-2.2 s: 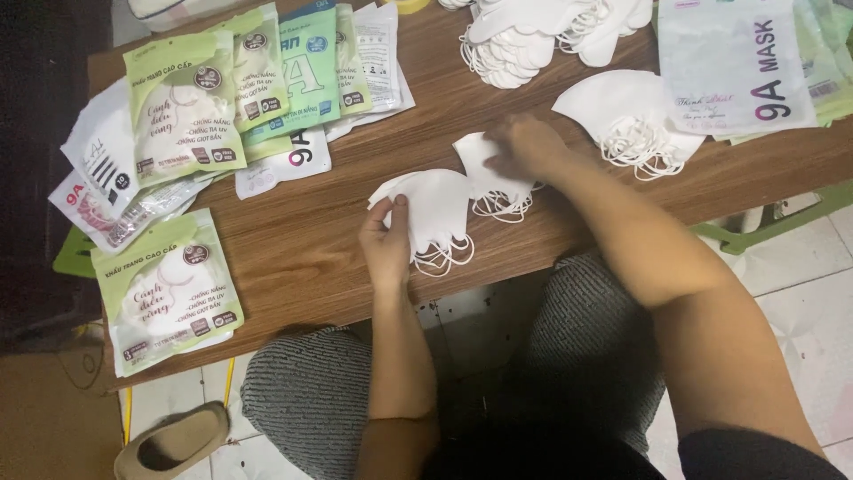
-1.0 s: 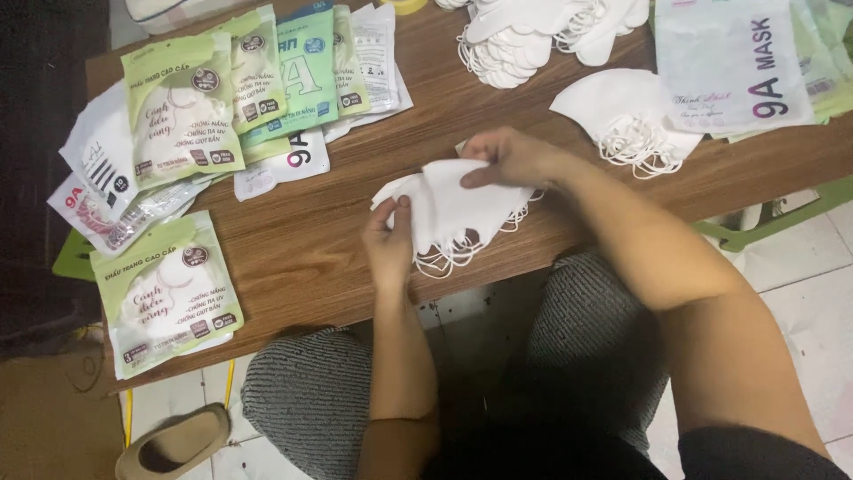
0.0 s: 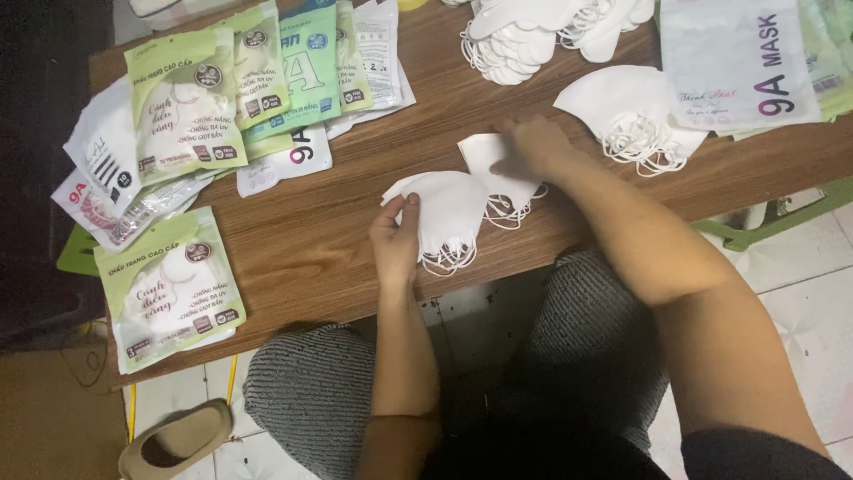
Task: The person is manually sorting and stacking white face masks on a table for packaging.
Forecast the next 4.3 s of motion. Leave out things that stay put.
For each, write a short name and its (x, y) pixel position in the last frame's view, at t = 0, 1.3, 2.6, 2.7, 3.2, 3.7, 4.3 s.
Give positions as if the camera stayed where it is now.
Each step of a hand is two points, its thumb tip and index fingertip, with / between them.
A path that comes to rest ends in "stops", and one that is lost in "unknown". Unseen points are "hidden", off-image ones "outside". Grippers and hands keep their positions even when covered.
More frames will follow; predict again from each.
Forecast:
white face mask: (496, 165) (496, 138) (452, 211) hidden hidden hidden hidden
white face mask: hidden hidden hidden (497, 167) (497, 167) (498, 166) (494, 129)
right hand: (493, 167)/(504, 134) (497, 127)/(501, 118) (458, 179)/(454, 171) (486, 157)/(484, 144) (507, 156)/(509, 136) (504, 159)/(511, 136) (507, 114)/(504, 109)

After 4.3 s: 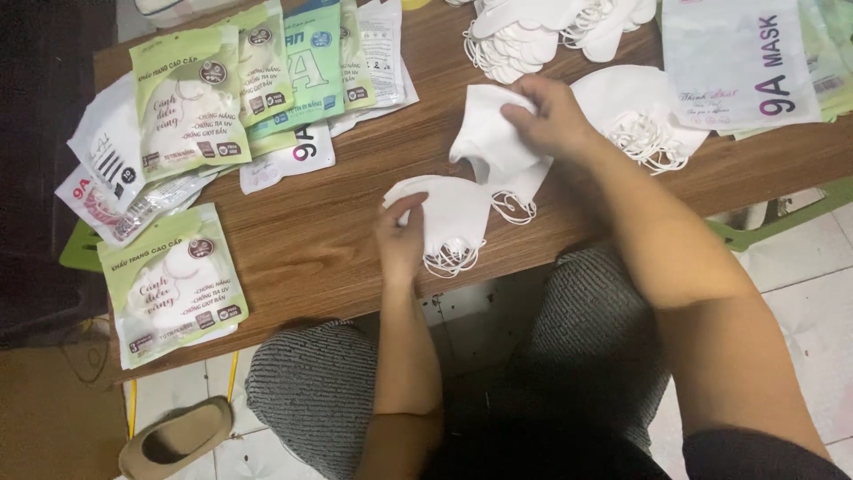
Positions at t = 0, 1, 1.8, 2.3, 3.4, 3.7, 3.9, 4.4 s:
stack of white face masks: (444, 213) (439, 214) (434, 213) (432, 220) (432, 203) (435, 205) (425, 211) (435, 215)
white face mask: (496, 128) (444, 213) hidden hidden hidden hidden hidden hidden
white face mask: hidden (500, 166) (490, 143) (460, 205) (434, 198) hidden hidden hidden
white face mask: hidden hidden hidden hidden (502, 163) (487, 122) (473, 167) (454, 206)
left hand: (418, 210)/(425, 197) (411, 199)/(410, 198) (403, 200)/(406, 202) (419, 199)/(422, 194) (390, 197)/(393, 190) (396, 198)/(403, 192) (395, 198)/(398, 190) (413, 200)/(416, 192)
right hand: (509, 113)/(506, 108) (507, 158)/(511, 131) (500, 119)/(497, 113) (462, 177)/(460, 173) (507, 155)/(512, 143) (505, 115)/(501, 102) (477, 150)/(475, 142) (454, 191)/(451, 186)

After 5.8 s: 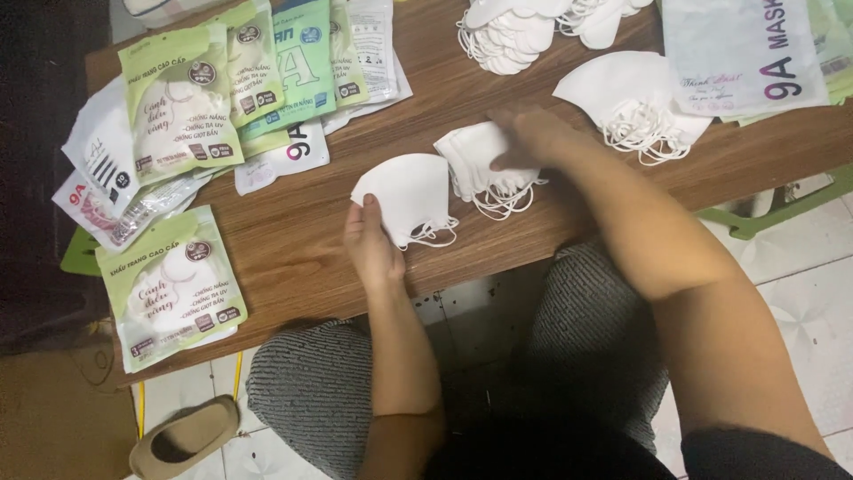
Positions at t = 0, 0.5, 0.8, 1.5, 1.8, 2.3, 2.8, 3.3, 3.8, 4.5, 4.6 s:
stack of white face masks: (405, 193) (409, 197) (410, 200) (426, 202) (422, 202) (418, 201) (416, 205) (415, 200) (416, 201) (405, 204) (411, 205)
white face mask: (485, 157) (486, 152) (472, 183) (433, 201) hidden hidden hidden hidden hidden hidden hidden
white face mask: hidden hidden hidden hidden (477, 158) (484, 156) (456, 203) (419, 199) hidden hidden hidden
white face mask: hidden hidden hidden hidden hidden hidden hidden (477, 158) (481, 157) (456, 196) (450, 204)
left hand: (366, 198)/(368, 190) (380, 201)/(384, 189) (389, 197)/(391, 189) (392, 198)/(396, 191) (384, 197)/(370, 180) (403, 208)/(395, 186) (411, 199)/(409, 192) (395, 197)/(395, 196) (395, 197)/(395, 196) (405, 198)/(407, 197) (405, 198)/(409, 196)
right hand: (490, 166)/(489, 118) (494, 128)/(493, 123) (471, 154)/(468, 145) (454, 163)/(453, 154) (480, 172)/(484, 127) (485, 142)/(489, 125) (453, 183)/(445, 172) (471, 147)/(473, 132) (486, 159)/(490, 123) (456, 180)/(450, 171) (448, 185)/(445, 177)

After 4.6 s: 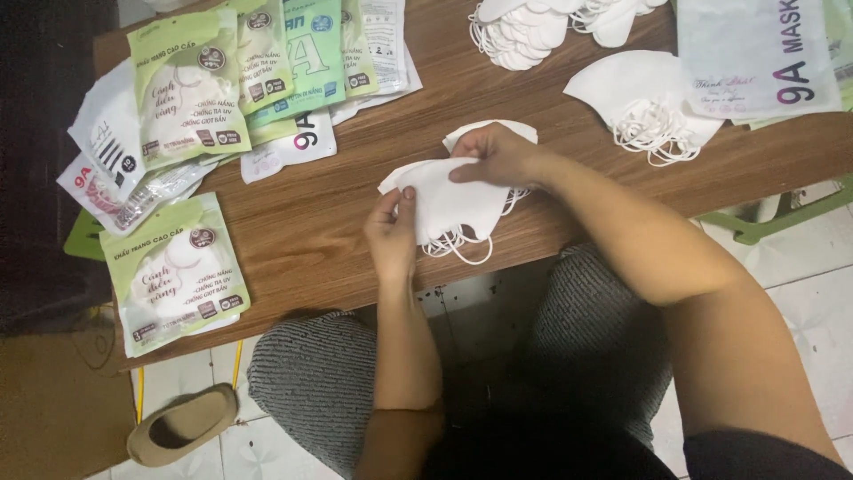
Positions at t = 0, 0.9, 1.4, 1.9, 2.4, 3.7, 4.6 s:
white face mask: (456, 199) (421, 188) hidden hidden hidden hidden hidden
white face mask: hidden (485, 158) (489, 131) (453, 191) (433, 193) hidden hidden
white face mask: hidden hidden hidden hidden (489, 158) (469, 172) (431, 183)
left hand: (410, 191)/(414, 189) (391, 192)/(392, 190) (386, 196)/(389, 192) (407, 193)/(407, 190) (406, 192)/(407, 189) (407, 188)/(410, 180) (400, 188)/(387, 183)
right hand: (455, 179)/(451, 171) (489, 166)/(491, 129) (506, 111)/(504, 100) (457, 168)/(455, 160) (484, 146)/(484, 128) (476, 150)/(476, 138) (464, 145)/(469, 138)

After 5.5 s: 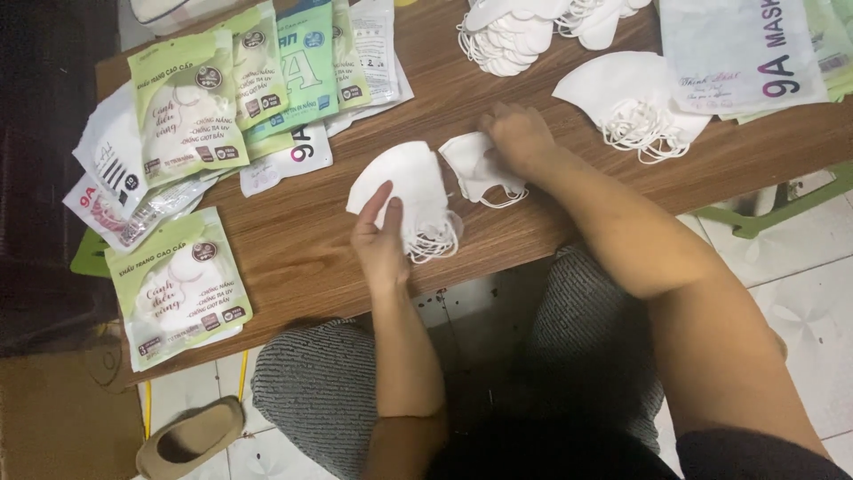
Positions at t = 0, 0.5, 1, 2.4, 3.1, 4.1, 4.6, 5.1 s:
stack of white face masks: (403, 189) (402, 196) (432, 208) (421, 206) (424, 199) (415, 209) (404, 194) (378, 175)
white face mask: (480, 163) (482, 147) (452, 203) hidden hidden hidden hidden hidden
white face mask: hidden hidden hidden (454, 191) (428, 194) hidden hidden hidden
white face mask: hidden hidden hidden hidden (482, 163) (451, 177) (407, 185) hidden
left hand: (393, 201)/(383, 185) (400, 201)/(391, 188) (428, 199)/(427, 192) (407, 196)/(412, 190) (401, 195)/(405, 190) (398, 195)/(403, 187) (380, 193)/(356, 184) (354, 191)/(336, 175)
right hand: (490, 151)/(487, 127) (491, 124)/(487, 119) (447, 180)/(444, 177) (458, 181)/(457, 171) (477, 152)/(481, 141) (461, 174)/(455, 154) (430, 161)/(434, 140) (409, 227)/(408, 200)

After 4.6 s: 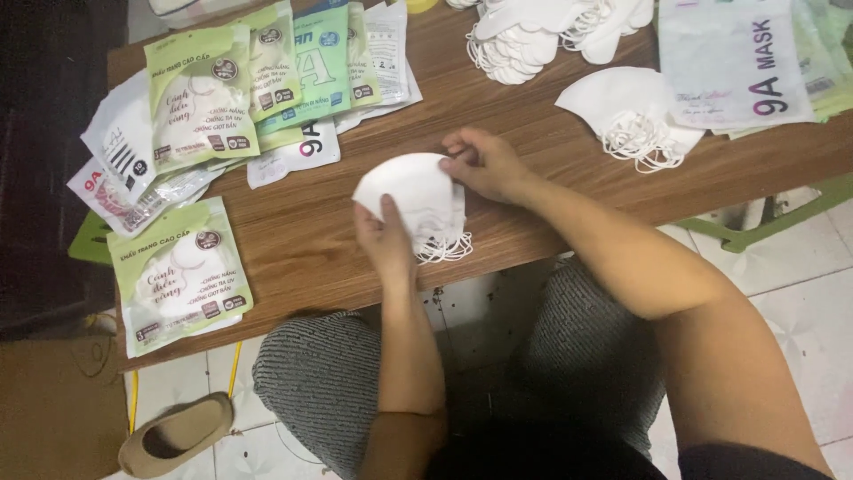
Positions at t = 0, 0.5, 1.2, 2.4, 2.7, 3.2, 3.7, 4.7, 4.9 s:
stack of white face masks: (413, 197) (388, 177) (421, 131) (426, 175) (439, 184) (449, 184) (446, 187) stops
white face mask: hidden hidden (517, 123) (507, 137) (472, 191) (452, 184) hidden hidden hidden
left hand: (389, 195)/(366, 185) (364, 191)/(347, 175) (391, 116)/(381, 90) (412, 163)/(410, 150) (439, 166)/(438, 155) (423, 168)/(423, 160) (415, 171)/(418, 163) stops
right hand: (440, 165)/(445, 145) (416, 230)/(416, 204) (513, 146)/(519, 136) (513, 126)/(511, 114) (468, 177)/(464, 173) (518, 149)/(525, 108) (523, 151)/(529, 124) (529, 144)/(526, 134) (530, 151)/(530, 126)

